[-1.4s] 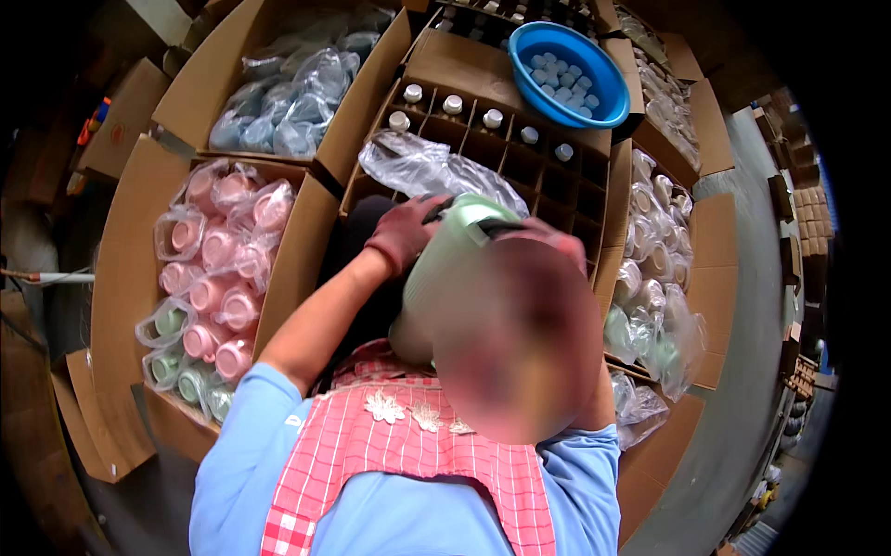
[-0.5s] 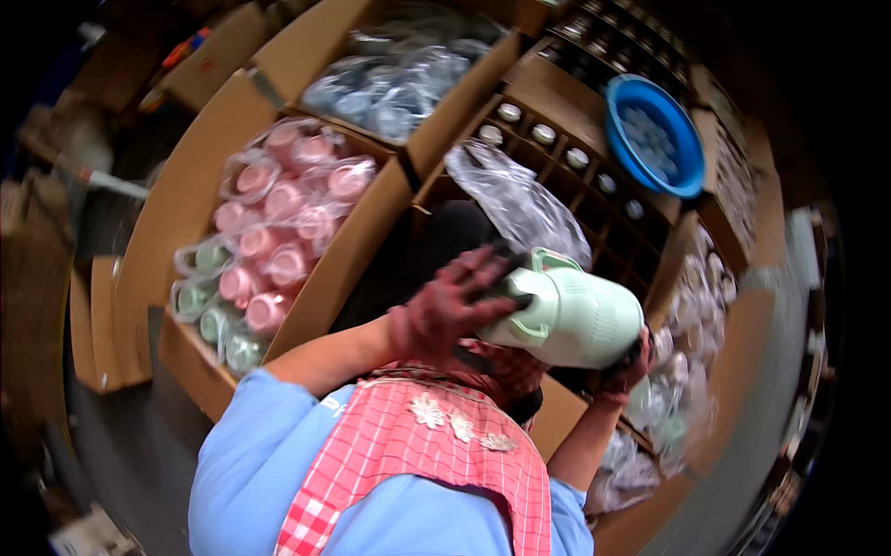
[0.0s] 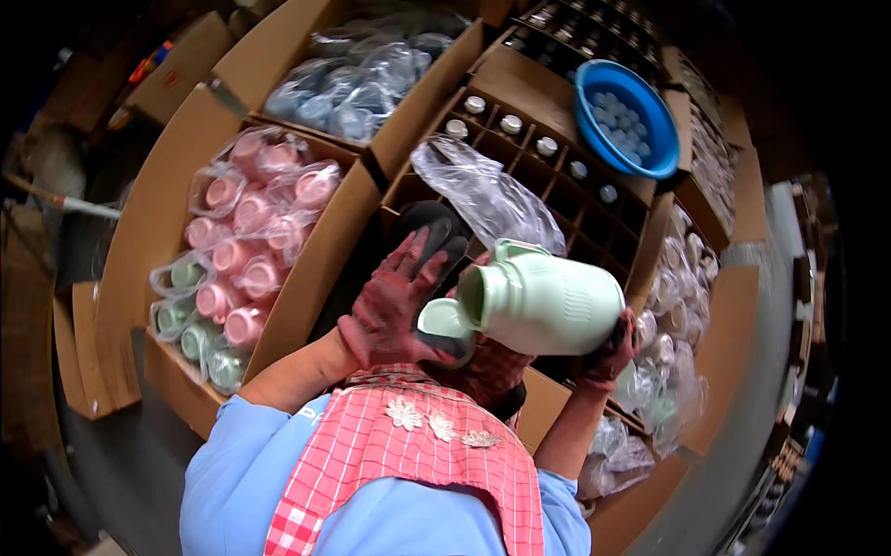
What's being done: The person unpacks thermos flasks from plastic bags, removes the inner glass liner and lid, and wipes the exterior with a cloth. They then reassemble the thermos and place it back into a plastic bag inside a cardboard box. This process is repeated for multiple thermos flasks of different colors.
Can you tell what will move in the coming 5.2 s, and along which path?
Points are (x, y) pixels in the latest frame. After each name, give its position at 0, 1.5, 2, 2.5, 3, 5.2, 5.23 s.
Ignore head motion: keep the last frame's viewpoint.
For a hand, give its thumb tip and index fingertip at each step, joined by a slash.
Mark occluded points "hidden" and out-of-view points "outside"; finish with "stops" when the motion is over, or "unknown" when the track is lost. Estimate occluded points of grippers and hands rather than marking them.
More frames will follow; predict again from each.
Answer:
green thermos shell: (546, 304) (479, 166) (476, 172) (478, 175) (479, 220) (450, 205) (448, 202)
green thermos base ring: (617, 311) (575, 201) (561, 226) (561, 226) (561, 226) (556, 233) (555, 237)
silver glass liner with white stopper: (608, 195) (608, 195) (608, 195) (617, 190) (585, 277) (494, 218) (487, 211)
left hand: (453, 353)/(452, 250) (421, 138)/(435, 142) (411, 141)/(428, 146) (412, 145)/(430, 149) (427, 140)/(453, 145) (347, 175)/(386, 163) (347, 174)/(386, 164)
right hand: (626, 315)/(616, 310) (564, 238)/(583, 233) (591, 212)/(602, 204) (616, 205)/(638, 187) (616, 260)/(597, 191) (561, 247)/(567, 239) (553, 251)/(564, 242)

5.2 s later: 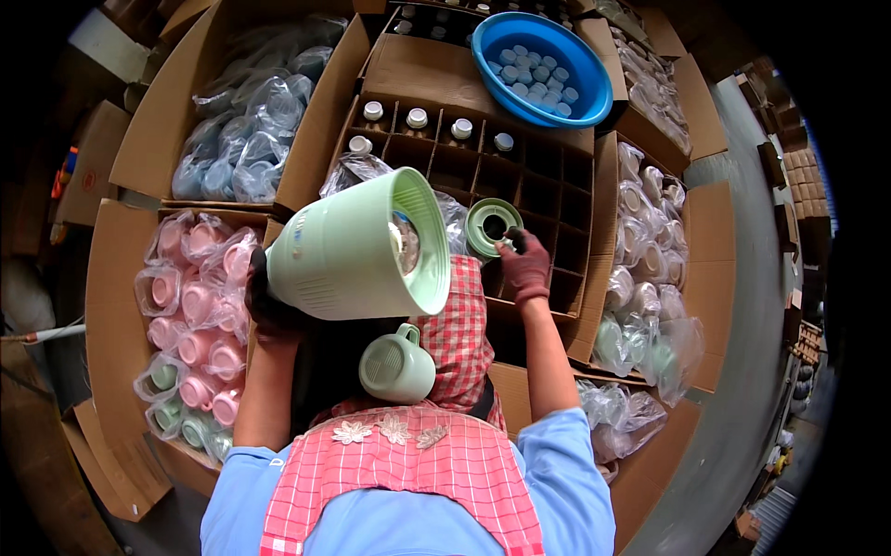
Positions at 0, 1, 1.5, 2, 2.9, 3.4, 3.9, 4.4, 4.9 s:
green thermos shell: (358, 250) (363, 281) (390, 296) (430, 293) (438, 281) (428, 266) (434, 262) (389, 246) (421, 300)
green thermos base ring: (494, 228) (462, 267) (510, 277) (551, 266) (542, 263) (527, 262) (539, 248) (487, 250) (531, 292)
silver glass liner with white stopper: (402, 243) hidden hidden (277, 322) hidden hidden hidden hidden hidden
left hand: (249, 264)/(284, 235) (280, 263)/(307, 255) (270, 315)/(289, 266) (306, 355)/(262, 271) (310, 330)/(309, 243) (304, 313)/(282, 260) (306, 315)/(302, 225) (275, 283)/(288, 242) (314, 331)/(295, 271)
right hand: (494, 247)/(504, 232) (454, 351)/(491, 287) (504, 350)/(509, 294) (548, 317)/(534, 279) (545, 324)/(536, 278) (538, 322)/(530, 278) (550, 306)/(532, 265) (509, 299)/(504, 269) (496, 277)/(485, 266)

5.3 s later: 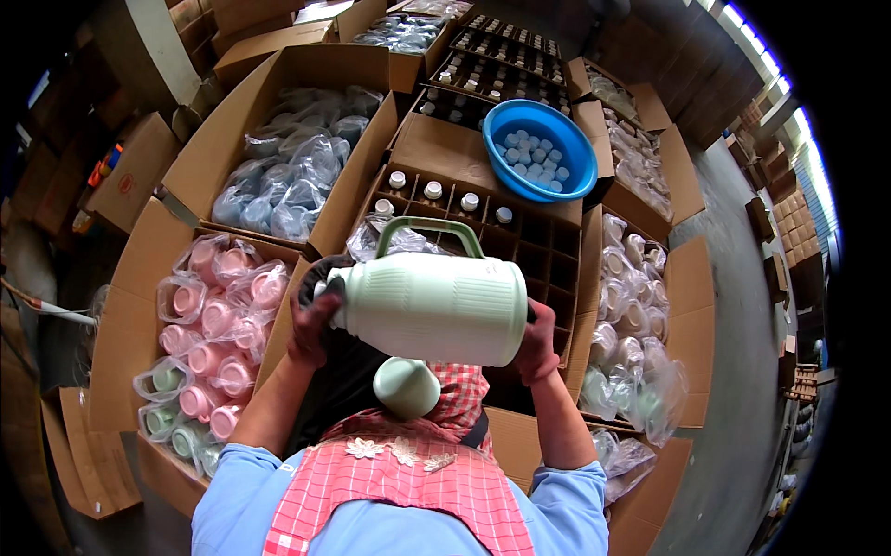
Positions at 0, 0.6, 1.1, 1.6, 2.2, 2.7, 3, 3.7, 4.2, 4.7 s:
green thermos shell: (432, 307) (429, 322) (469, 315) (413, 331) (325, 271) (336, 284) (328, 281) (375, 251) (359, 279) (424, 332)
green cup lid: (406, 386) (406, 386) (406, 386) (406, 386) (392, 391) (399, 430) (406, 411) (446, 318) (393, 358) (395, 401)
green thermos base ring: (519, 314) (511, 328) (577, 306) (467, 289) (296, 208) (306, 230) (294, 230) (325, 205) (339, 219) (442, 285)
silver glass liner with white stopper: hidden hidden (348, 312) (361, 328) (370, 339) (384, 338) (383, 333) hidden hidden hidden
left hand: (336, 304)/(342, 269) (358, 320)/(342, 285) (381, 338)/(372, 278) (365, 312)/(376, 277) (291, 316)/(304, 306) (303, 317)/(325, 295) (297, 320)/(319, 293) (370, 345)/(367, 330) (329, 348)/(334, 334) (340, 337)/(354, 329)
right hand: (498, 311)/(492, 301) (511, 338)/(513, 313) (543, 312)/(534, 305) (460, 288)/(455, 278) (397, 417)/(387, 364) (418, 425)/(416, 406) (430, 430)/(410, 351) (468, 308)/(460, 283) (506, 296)/(490, 290) (478, 264)/(478, 260)

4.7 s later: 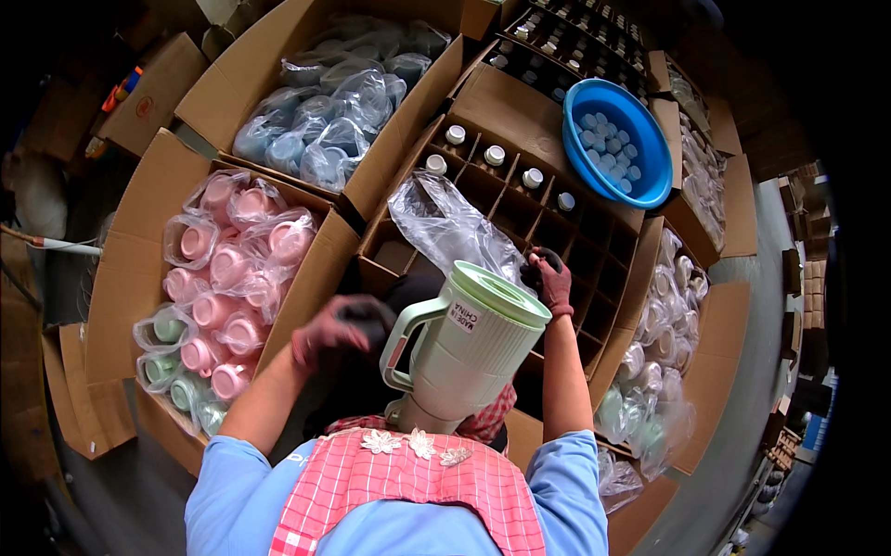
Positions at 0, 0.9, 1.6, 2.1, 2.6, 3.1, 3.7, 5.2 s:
green thermos shell: (471, 345) (471, 345) (471, 345) (501, 326) (588, 292) (614, 297) (673, 354) (703, 390)
green cup lid: (425, 416) hidden hidden hidden hidden hidden (656, 331) (719, 384)
green thermos base ring: (501, 293) (501, 293) (501, 293) (536, 282) (635, 277) (647, 297) (703, 377) hidden
clear plastic bag: (457, 229) (479, 216) (507, 315) (554, 367) (583, 298) (620, 302) (695, 362) (711, 385)
beige thermos shell: hidden hidden hidden (668, 390) (668, 390) (657, 392) (660, 469) (623, 312)
beige cup lid: hidden hidden hidden (674, 392) (674, 392) (664, 395) (662, 521) (582, 360)
clear plastic bag: hidden hidden hidden (669, 391) (669, 391) (660, 395) (661, 477) (612, 332)
left hand: (374, 333)/(391, 321) (409, 227)/(409, 213) (327, 362)/(343, 344) (423, 306)/(431, 293) (488, 293)/(491, 298) (553, 287)/(551, 293) (661, 341)/(659, 345) (618, 305)/(617, 320)
right hand: (535, 257)/(534, 250) (549, 260)/(532, 255) (456, 446)/(445, 432) (472, 478)/(472, 460) (650, 394)/(659, 397) (668, 399)/(667, 396) (663, 525)/(660, 529) (667, 424)/(668, 416)

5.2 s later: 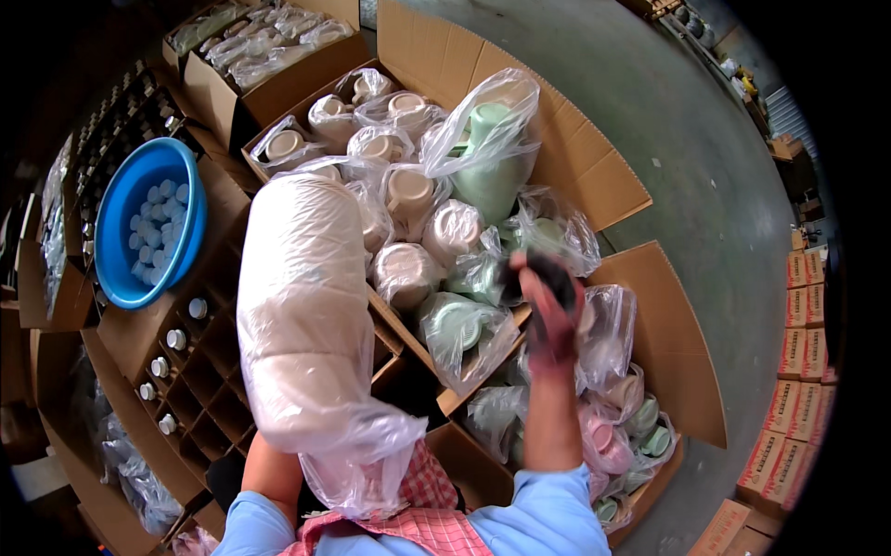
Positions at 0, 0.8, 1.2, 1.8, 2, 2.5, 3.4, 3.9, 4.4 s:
green thermos shell: (490, 174) (490, 174) (492, 194) (490, 217) (490, 217) hidden hidden hidden hidden
green cup lid: (491, 125) (491, 125) (491, 177) (497, 187) stops
clear plastic bag: (487, 146) (487, 146) (491, 165) (501, 184) stops
beige thermos shell: (306, 299) (272, 322) (246, 360) (272, 476) (279, 537) (260, 551) outside outside outside
beige cup lid: (323, 424) (287, 446) (269, 469) (285, 515) (291, 529) outside (314, 553) outside (306, 555)
beige thermos base ring: (306, 188) (269, 226) (238, 260) (243, 381) (235, 464) (235, 508) (278, 489) (228, 507) outside
clear plastic bag: (317, 341) (279, 355) (255, 385) (270, 484) (264, 542) (130, 509) outside stops
left hand: (290, 313)/(322, 304) (261, 363)/(281, 352) (248, 392)/(265, 379) (225, 445)/(235, 427) (215, 489)/(218, 468) outside/(215, 518) outside outside outside/(212, 549)
right hand: (509, 291)/(499, 275) (511, 237)/(517, 230) (464, 212)/(482, 182) (294, 469)/(256, 404) (267, 495)/(250, 483) unknown

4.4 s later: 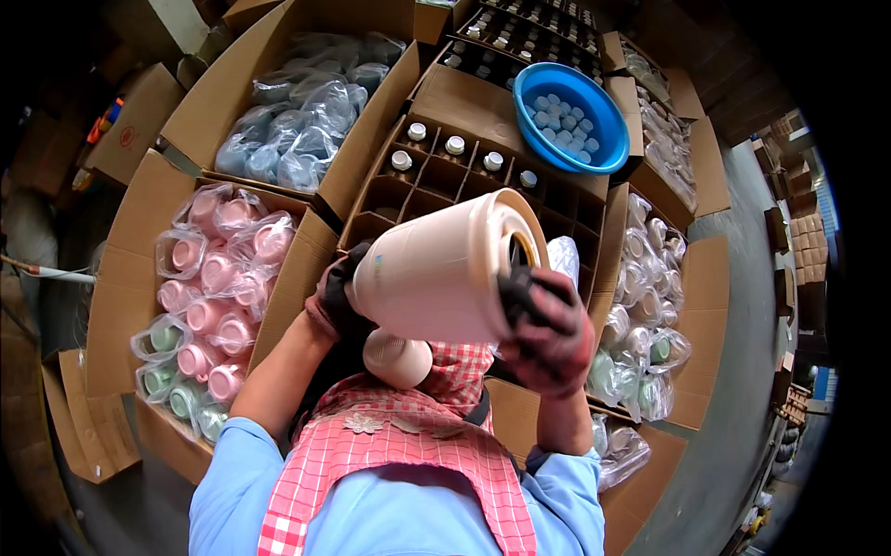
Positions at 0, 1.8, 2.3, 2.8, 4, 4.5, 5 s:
beige thermos shell: (434, 274) (389, 225) (405, 200) (417, 198) (327, 212) (348, 204) (388, 245)
beige thermos base ring: (515, 257) (468, 208) (479, 181) (487, 192) (399, 208) stops
silver glass liner with white stopper: (528, 181) (528, 181) (528, 181) (528, 181) (526, 179) (538, 172) (463, 334)
left hand: (384, 276)/(401, 258) (342, 246)/(338, 217) (321, 228)/(319, 198) (334, 203)/(335, 185) (263, 215)/(283, 216) (282, 208)/(303, 207) (323, 212)/(337, 194)
right hand: (494, 349)/(510, 327) (471, 297)/(476, 278) (479, 230)/(474, 208) (482, 219)/(491, 213) (512, 183)/(526, 175) (542, 184)/(563, 156) (513, 262)/(492, 216)

